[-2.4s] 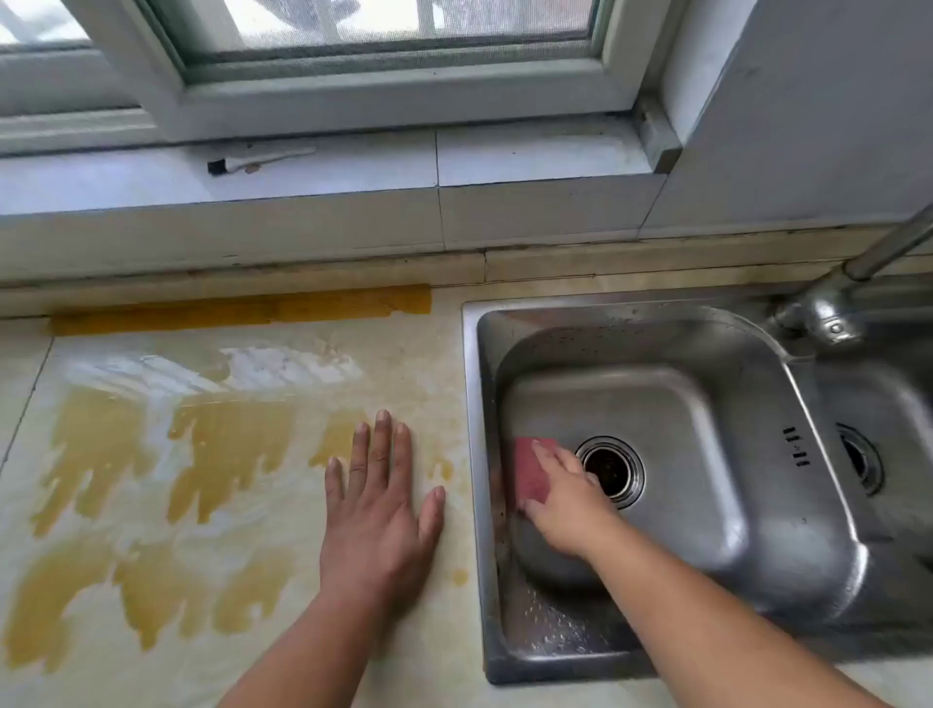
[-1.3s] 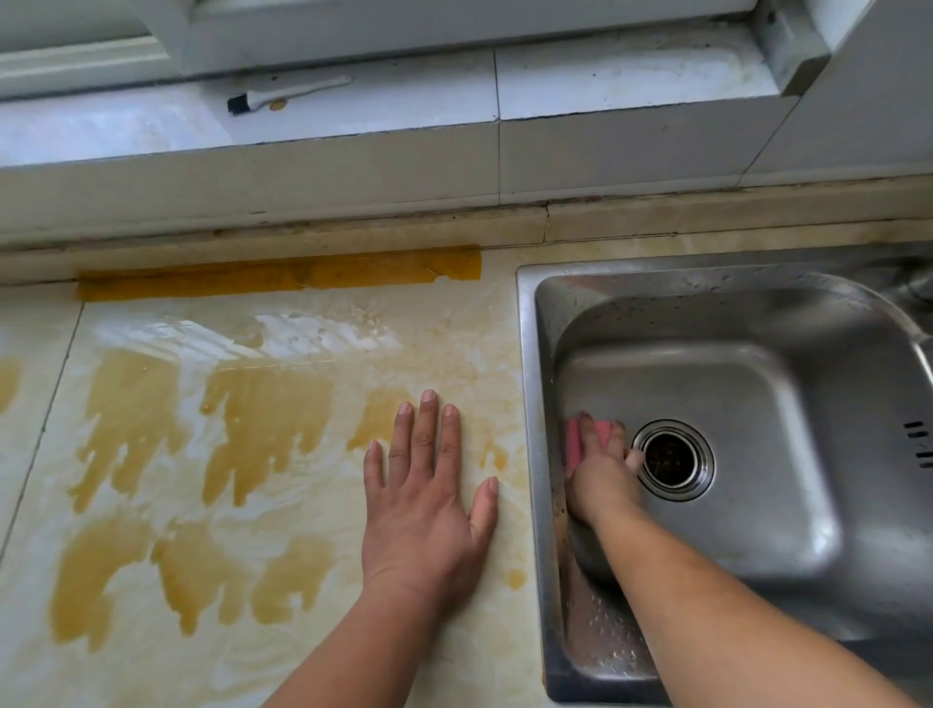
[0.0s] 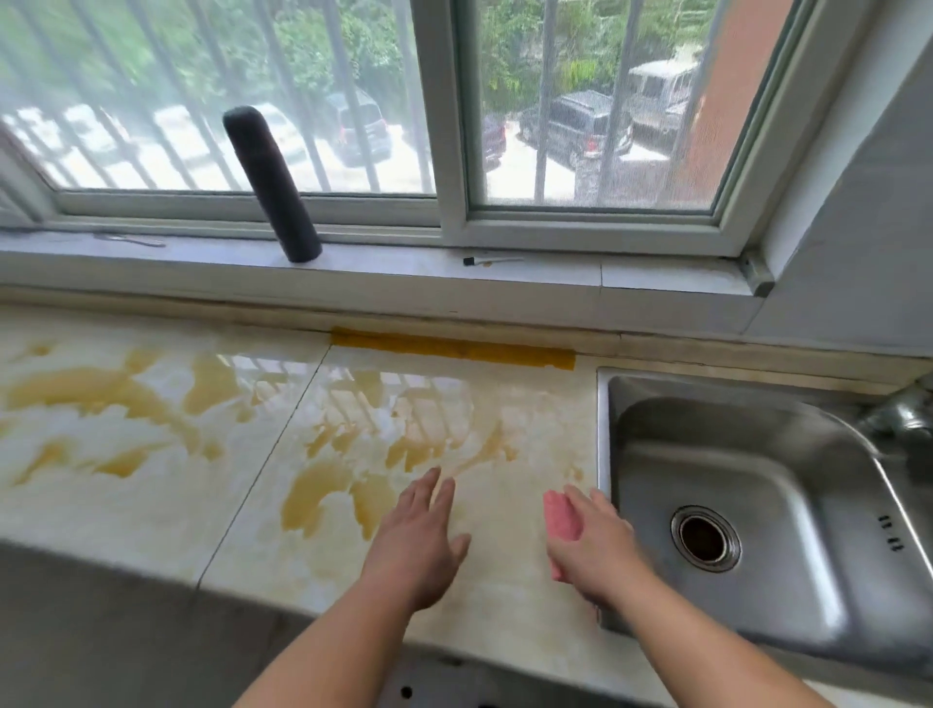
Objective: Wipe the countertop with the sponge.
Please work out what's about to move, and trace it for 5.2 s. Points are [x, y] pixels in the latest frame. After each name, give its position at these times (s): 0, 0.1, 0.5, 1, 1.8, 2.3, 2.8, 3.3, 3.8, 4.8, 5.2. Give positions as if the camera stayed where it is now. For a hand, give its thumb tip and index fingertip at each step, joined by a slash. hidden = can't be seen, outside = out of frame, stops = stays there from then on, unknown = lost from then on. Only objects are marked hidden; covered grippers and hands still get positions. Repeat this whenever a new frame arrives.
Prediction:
pink sponge: [563, 523] [563, 530] [539, 514] [529, 505] [542, 493] [548, 433] [511, 426] [497, 423] [536, 422] [550, 466] [544, 566]
left hand: [466, 526]/[446, 469] [458, 534]/[438, 476] [434, 515]/[419, 456] [423, 485]/[418, 440] [434, 483]/[419, 439] stops
right hand: [560, 537]/[562, 482] [559, 538]/[565, 492] [532, 526]/[541, 494] [520, 514]/[542, 472] [537, 508]/[552, 467] [541, 441]/[553, 409] [505, 432]/[520, 402] [489, 428]/[504, 399] [535, 431]/[545, 399] [550, 477]/[558, 441] [536, 592]/[556, 544]

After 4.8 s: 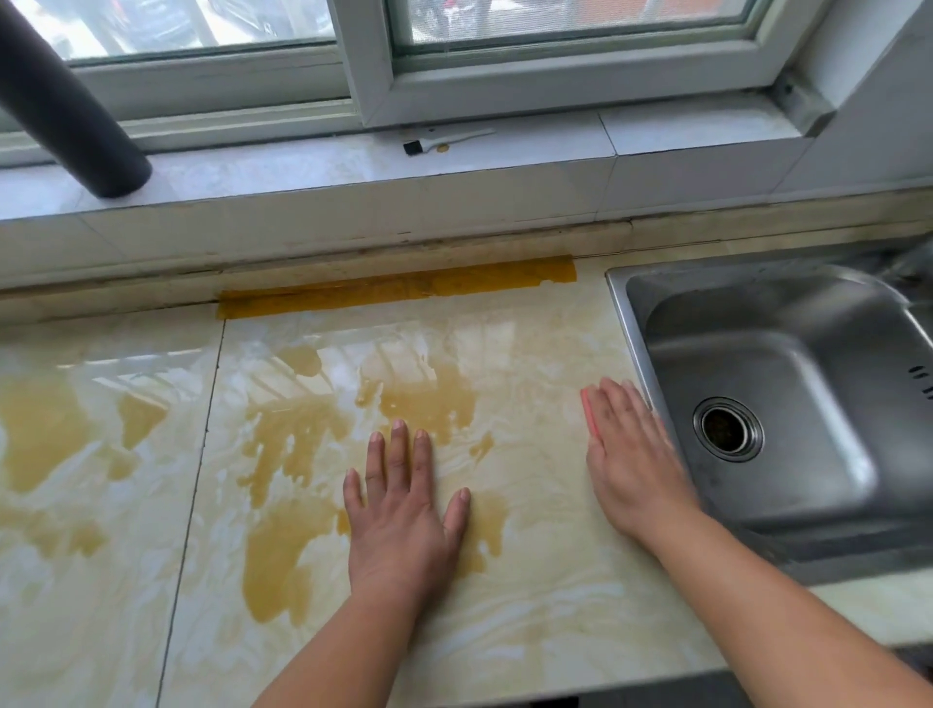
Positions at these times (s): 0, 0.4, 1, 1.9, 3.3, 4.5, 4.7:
pink sponge: [595, 416] [635, 548] [490, 563] [446, 423] [488, 320] [403, 339] [397, 351]
left hand: [457, 486]/[412, 430] [457, 485]/[413, 429] [393, 480]/[359, 422] stops
right hand: [601, 431]/[594, 381] [638, 585]/[638, 514] [492, 626]/[475, 547] [434, 463]/[439, 404] [472, 344]/[482, 302] [396, 366]/[396, 320] [391, 384]/[387, 334]

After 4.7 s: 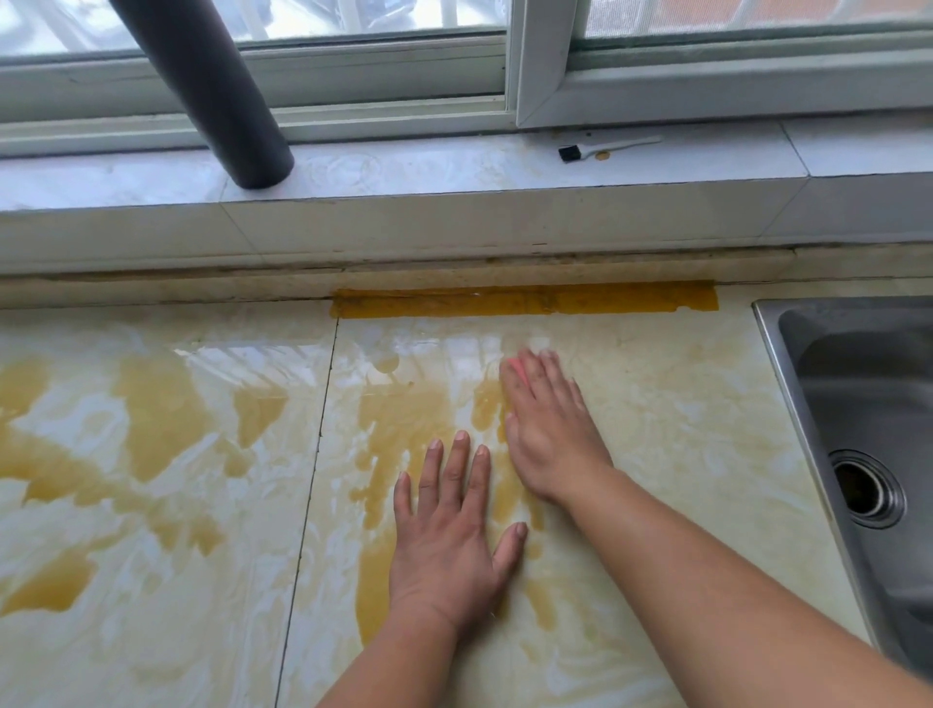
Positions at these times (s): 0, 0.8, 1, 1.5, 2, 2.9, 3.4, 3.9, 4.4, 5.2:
pink sponge: [522, 372] [494, 406] [505, 440] [495, 428] [535, 473] [510, 552] [678, 621] [517, 580] [470, 519] [462, 457]
left hand: [518, 519]/[479, 445] [510, 519]/[462, 444] [509, 519]/[459, 444] [509, 519]/[459, 443] [507, 516]/[458, 442] [445, 527]/[419, 458] [444, 529]/[417, 458] [422, 533]/[397, 466] [371, 494]/[352, 429] [373, 500]/[352, 433]
right hand: [514, 408]/[512, 353] [497, 439]/[479, 386] [507, 480]/[487, 422] [499, 463]/[480, 409] [533, 517]/[521, 454] [501, 607]/[503, 530] [672, 687]/[668, 601] [511, 640]/[510, 556] [459, 565]/[463, 492] [448, 498]/[461, 437]

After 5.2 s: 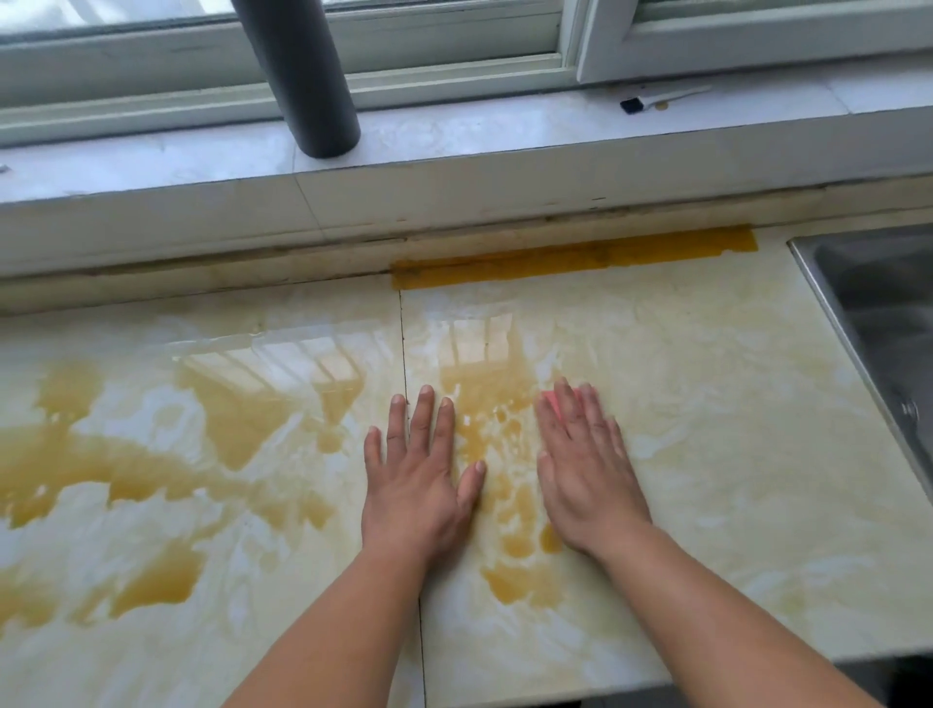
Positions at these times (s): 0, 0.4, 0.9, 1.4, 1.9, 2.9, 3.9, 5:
pink sponge: [555, 406] [550, 393] [540, 346] [533, 326] [505, 324] [453, 337] [509, 333] [558, 502]
right hand: [548, 446]/[551, 387] [542, 429]/[541, 376] [530, 375]/[532, 327] [519, 352]/[525, 307] [493, 351]/[496, 305] [457, 362]/[440, 316] [509, 364]/[499, 317] [557, 556]/[544, 484]

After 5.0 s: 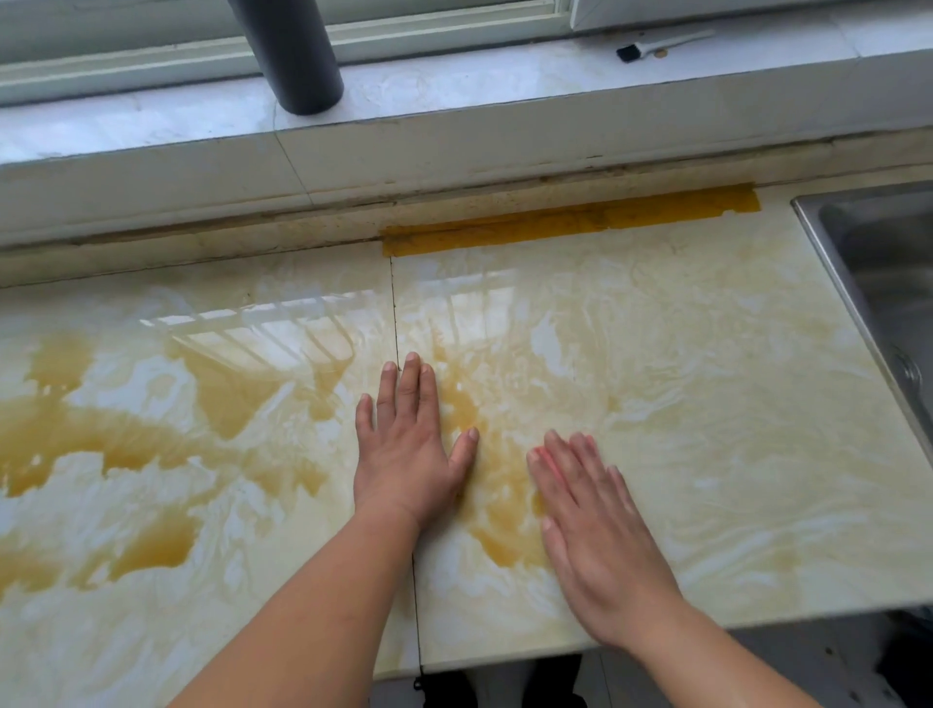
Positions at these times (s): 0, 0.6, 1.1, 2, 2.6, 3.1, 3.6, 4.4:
pink sponge: [551, 466] [507, 446] [609, 392] [473, 505] [449, 409] [439, 373] [437, 349] [440, 348]
left hand: [469, 423]/[420, 362] [450, 422]/[421, 361] [447, 423]/[420, 362] [396, 421]/[377, 366] stops
right hand: [550, 518]/[537, 447] [501, 494]/[495, 428] [593, 432]/[601, 374] [465, 575]/[461, 500] [438, 455]/[435, 392] [429, 417]/[426, 358] [430, 389]/[425, 332] [433, 389]/[430, 332]

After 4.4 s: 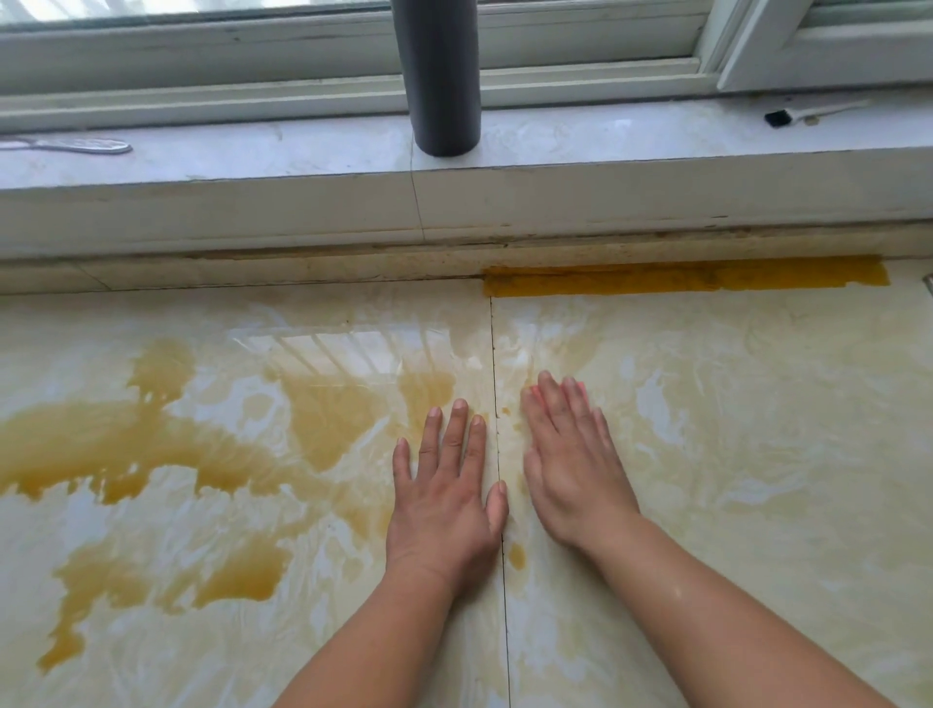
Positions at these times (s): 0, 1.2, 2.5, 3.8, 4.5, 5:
pink sponge: [544, 400] [558, 324] [646, 440] [484, 437] [457, 458] [455, 414]
left hand: [496, 479]/[471, 413] [495, 479]/[470, 415] [495, 476]/[469, 411] [421, 502]/[396, 429] stops
right hand: [534, 442]/[534, 381] [546, 353]/[549, 305] [629, 487]/[630, 421] [464, 485]/[476, 420] [445, 511]/[444, 442] [438, 456]/[442, 394]

